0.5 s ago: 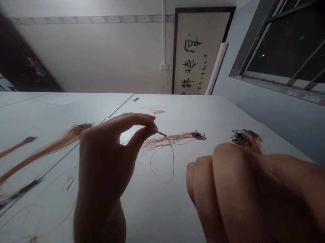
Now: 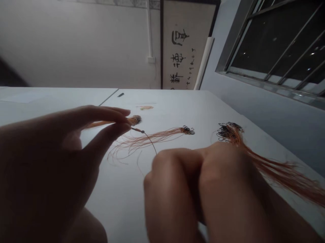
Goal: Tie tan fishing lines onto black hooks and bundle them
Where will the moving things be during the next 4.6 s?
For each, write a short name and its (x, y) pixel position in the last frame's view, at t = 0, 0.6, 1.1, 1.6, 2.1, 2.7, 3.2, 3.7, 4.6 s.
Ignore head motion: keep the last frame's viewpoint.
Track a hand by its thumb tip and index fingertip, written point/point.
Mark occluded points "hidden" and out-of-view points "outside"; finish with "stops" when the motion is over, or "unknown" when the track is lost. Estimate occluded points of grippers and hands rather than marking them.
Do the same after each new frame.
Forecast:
black hook with tan line: hidden (144, 130) (141, 136) (144, 135) (147, 139) (149, 148) stops

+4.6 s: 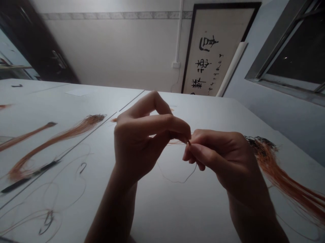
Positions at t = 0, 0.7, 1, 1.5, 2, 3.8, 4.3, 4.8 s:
black hook with tan line: (189, 143) (190, 143) (190, 143) (189, 142) (187, 140) (215, 112) (207, 134) hidden
left hand: (186, 125)/(191, 138) (187, 127)/(192, 141) (187, 125)/(193, 141) (185, 125)/(188, 138) (183, 125)/(187, 138) (186, 148)/(188, 143) (152, 134)/(150, 131) unknown
right hand: (187, 149)/(187, 164) (188, 150)/(188, 165) (188, 150)/(189, 164) (189, 149)/(189, 163) (187, 145)/(186, 161) (217, 111)/(213, 113) (210, 128)/(211, 128) (213, 130)/(215, 130)

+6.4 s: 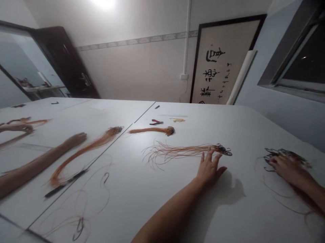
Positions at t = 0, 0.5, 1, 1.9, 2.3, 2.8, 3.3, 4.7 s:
black hook with tan line: hidden hidden hidden (190, 127) (192, 129) (193, 131) (193, 131) (195, 134)
left hand: (228, 170)/(222, 154) (226, 167)/(221, 154) (210, 141)/(206, 133) (189, 122)/(189, 120) (190, 124)/(192, 125) (196, 125)/(194, 125) (195, 127)/(191, 128) (190, 128)/(191, 130)

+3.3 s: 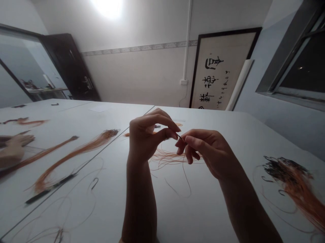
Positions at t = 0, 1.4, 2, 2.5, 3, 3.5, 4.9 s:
black hook with tan line: (180, 137) (184, 140) (183, 144) (178, 150) (178, 147) (180, 145) (185, 143)
left hand: (183, 132)/(178, 134) (180, 133)/(180, 136) (184, 136)/(181, 141) (181, 138)/(173, 145) (183, 136)/(175, 145) (183, 134)/(178, 141) (187, 130)/(183, 140)
right hand: (184, 138)/(178, 147) (186, 137)/(179, 149) (183, 148)/(177, 155) (181, 165)/(181, 164) (180, 159)/(175, 159) (182, 152)/(179, 154) (184, 149)/(187, 154)

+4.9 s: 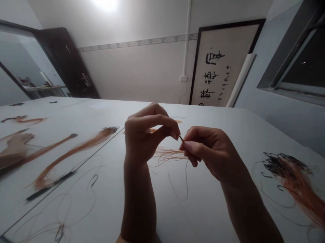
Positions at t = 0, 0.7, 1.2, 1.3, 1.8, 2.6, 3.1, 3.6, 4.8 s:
black hook with tan line: (182, 140) (182, 141) (182, 141) (182, 142) (183, 142) (183, 143) (182, 143) (183, 143) (194, 161)
left hand: (184, 126)/(180, 136) (186, 127)/(180, 138) (188, 129)/(181, 138) (187, 129)/(180, 138) (188, 129)/(182, 139) (188, 129)/(182, 140) (184, 127)/(181, 139) (187, 128)/(182, 140) (200, 158)/(199, 140)
right hand: (181, 145)/(184, 151) (182, 147)/(185, 153) (182, 148)/(187, 155) (182, 148)/(187, 155) (182, 148)/(188, 156) (182, 148)/(189, 158) (181, 148)/(188, 157) (181, 149)/(187, 159) (191, 164)/(197, 165)

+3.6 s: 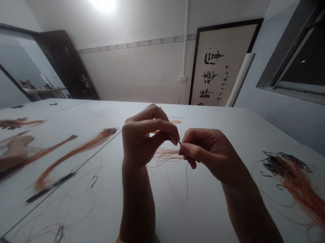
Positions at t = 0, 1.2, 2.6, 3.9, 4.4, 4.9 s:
black hook with tan line: (180, 143) (191, 161) (219, 148) hidden hidden hidden
left hand: (184, 129)/(179, 140) (198, 158)/(195, 141) (164, 149)/(162, 150) unknown
right hand: (178, 149)/(184, 159) (188, 164)/(194, 165) (212, 144)/(213, 145) (268, 165)/(269, 162) (263, 151)/(265, 151) (198, 121)/(199, 124)

